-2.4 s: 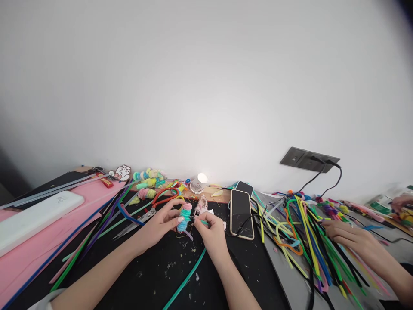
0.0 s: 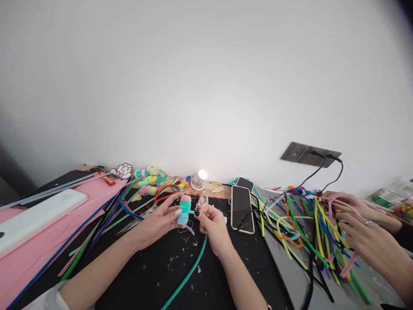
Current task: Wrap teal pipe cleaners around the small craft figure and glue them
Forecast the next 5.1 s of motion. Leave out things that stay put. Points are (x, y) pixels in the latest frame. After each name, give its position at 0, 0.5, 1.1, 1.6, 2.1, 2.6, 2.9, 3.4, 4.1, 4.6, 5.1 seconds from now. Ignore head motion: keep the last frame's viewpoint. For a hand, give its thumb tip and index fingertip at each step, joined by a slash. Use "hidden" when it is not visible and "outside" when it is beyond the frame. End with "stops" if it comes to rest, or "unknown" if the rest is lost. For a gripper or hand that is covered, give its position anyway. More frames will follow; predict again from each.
right hand: (196, 211)/(200, 218) (194, 211)/(197, 219) (193, 212)/(195, 217) (193, 214)/(194, 214) (190, 214)/(188, 217) (187, 219)/(181, 213) (187, 220)/(179, 214) (186, 220)/(178, 215) (186, 226)/(178, 217) (187, 217)/(184, 229) (186, 217)/(185, 235)

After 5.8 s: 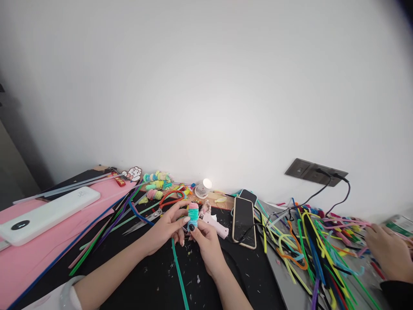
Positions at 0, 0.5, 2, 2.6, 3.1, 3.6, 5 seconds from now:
left hand: (192, 214)/(193, 202) (191, 214)/(191, 204) (175, 197)/(177, 198) (171, 196)/(164, 209) (175, 198)/(166, 213) (158, 190)/(151, 184) (153, 187)/(161, 181)
right hand: (190, 223)/(186, 236) (190, 223)/(185, 234) (196, 216)/(191, 228) (197, 217)/(189, 225) (196, 217)/(189, 225) (197, 216)/(189, 224) (186, 222)/(187, 233)

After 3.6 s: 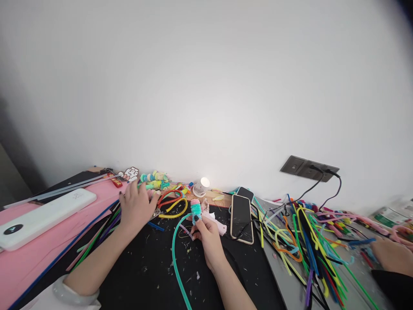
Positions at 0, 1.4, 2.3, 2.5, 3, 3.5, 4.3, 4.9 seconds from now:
pink and blue craft figure wrapped with teal pipe cleaner: (196, 210) (186, 217) (192, 215) (190, 213) (186, 216) (188, 216) (191, 217) (195, 221)
pink hot glue gun: (210, 217) (210, 217) (206, 216) (204, 216) (208, 210) (219, 201) (216, 200) (216, 200)
long translucent glue stick: hidden hidden (169, 218) (187, 199) (192, 200) (195, 207) (194, 207) (192, 208)
left hand: (155, 191)/(148, 185) (151, 188)/(158, 181) (175, 206)/(186, 204) (179, 211)/(190, 209) (177, 220)/(186, 214) (185, 220)/(190, 218) (186, 220)/(193, 217) (180, 218)/(195, 212)
right hand: (195, 215)/(188, 224) (185, 222)/(186, 232) (210, 228)/(211, 213) (211, 228)/(208, 214) (214, 222)/(213, 207) (221, 215)/(225, 198) (218, 215)/(222, 198) (216, 214)/(221, 198)

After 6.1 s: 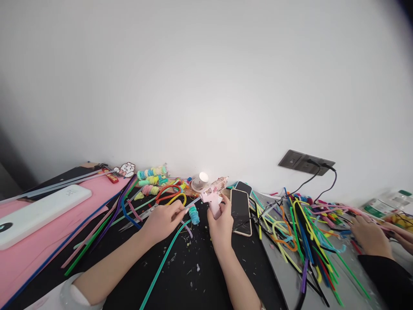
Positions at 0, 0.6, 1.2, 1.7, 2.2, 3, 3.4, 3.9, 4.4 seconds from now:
pink and blue craft figure wrapped with teal pipe cleaner: (194, 214) (194, 214) (194, 214) (194, 214) (191, 216) (176, 194) (181, 200) (190, 207) (190, 207)
pink hot glue gun: (214, 195) (211, 195) (210, 196) (225, 196) (223, 196) (209, 202) (201, 210) (201, 204) (201, 204)
long translucent glue stick: (186, 208) (184, 210) (172, 227) (194, 235) (192, 238) (180, 246) (179, 256) stops
left hand: (185, 209)/(180, 216) (186, 209)/(183, 215) (184, 206)/(187, 211) (181, 213)/(196, 209) (182, 215)/(194, 213) (178, 198)/(176, 190) (181, 200)/(177, 195) (187, 209)/(187, 197) (189, 210)/(190, 194)
right hand: (212, 208)/(220, 195) (210, 209)/(218, 194) (212, 211)/(218, 194) (219, 204)/(226, 197) (217, 203)/(224, 197) (213, 215)/(216, 199) (208, 220)/(208, 202) (194, 218)/(193, 210) (194, 218)/(195, 216)

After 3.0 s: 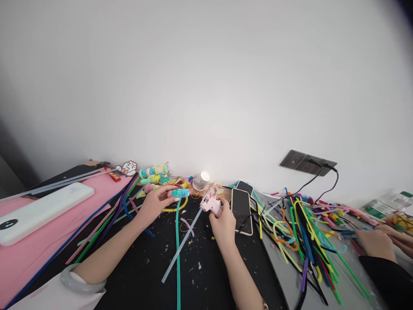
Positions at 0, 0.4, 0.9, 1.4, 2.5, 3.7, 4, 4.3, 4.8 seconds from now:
pink and blue craft figure wrapped with teal pipe cleaner: (179, 194) (183, 199) (193, 207) (193, 207) (192, 211) (191, 213) (191, 211) (191, 208) (189, 207)
pink hot glue gun: (211, 201) (203, 209) (203, 202) stops
long translucent glue stick: (182, 245) (181, 254) stops
left hand: (180, 197)/(178, 189) (183, 200)/(179, 194) (189, 209)/(189, 196) (191, 209)/(192, 194) (193, 213)/(196, 198) (193, 215)/(194, 199) (193, 215)/(193, 200) (192, 215)/(192, 203) (190, 212)/(188, 201)
right hand: (214, 214)/(218, 199) (209, 219)/(210, 201) (197, 217)/(195, 210) (196, 217)/(197, 215) (196, 213)/(198, 221) (195, 215)/(196, 221) (196, 215)/(196, 221) (197, 215)/(196, 220) (200, 214)/(194, 214)

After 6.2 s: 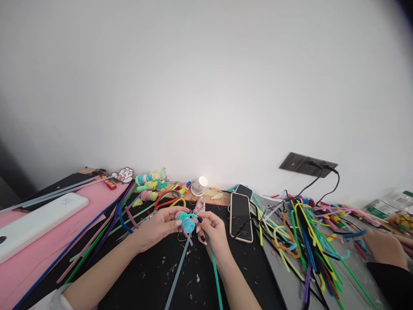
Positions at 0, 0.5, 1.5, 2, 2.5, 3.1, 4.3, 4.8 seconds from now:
left hand: (186, 219)/(190, 212) (189, 223)/(191, 213) (189, 227)/(193, 215) (189, 229)/(193, 213) (188, 225)/(193, 213) (189, 228)/(195, 216) (188, 226)/(192, 219) (187, 226)/(190, 219)
right hand: (199, 217)/(197, 217) (205, 214)/(202, 213) (194, 221)/(197, 215) (194, 219)/(198, 218) (194, 220)/(198, 219) (196, 218)/(198, 219) (190, 226)/(195, 219) (189, 228)/(195, 219)

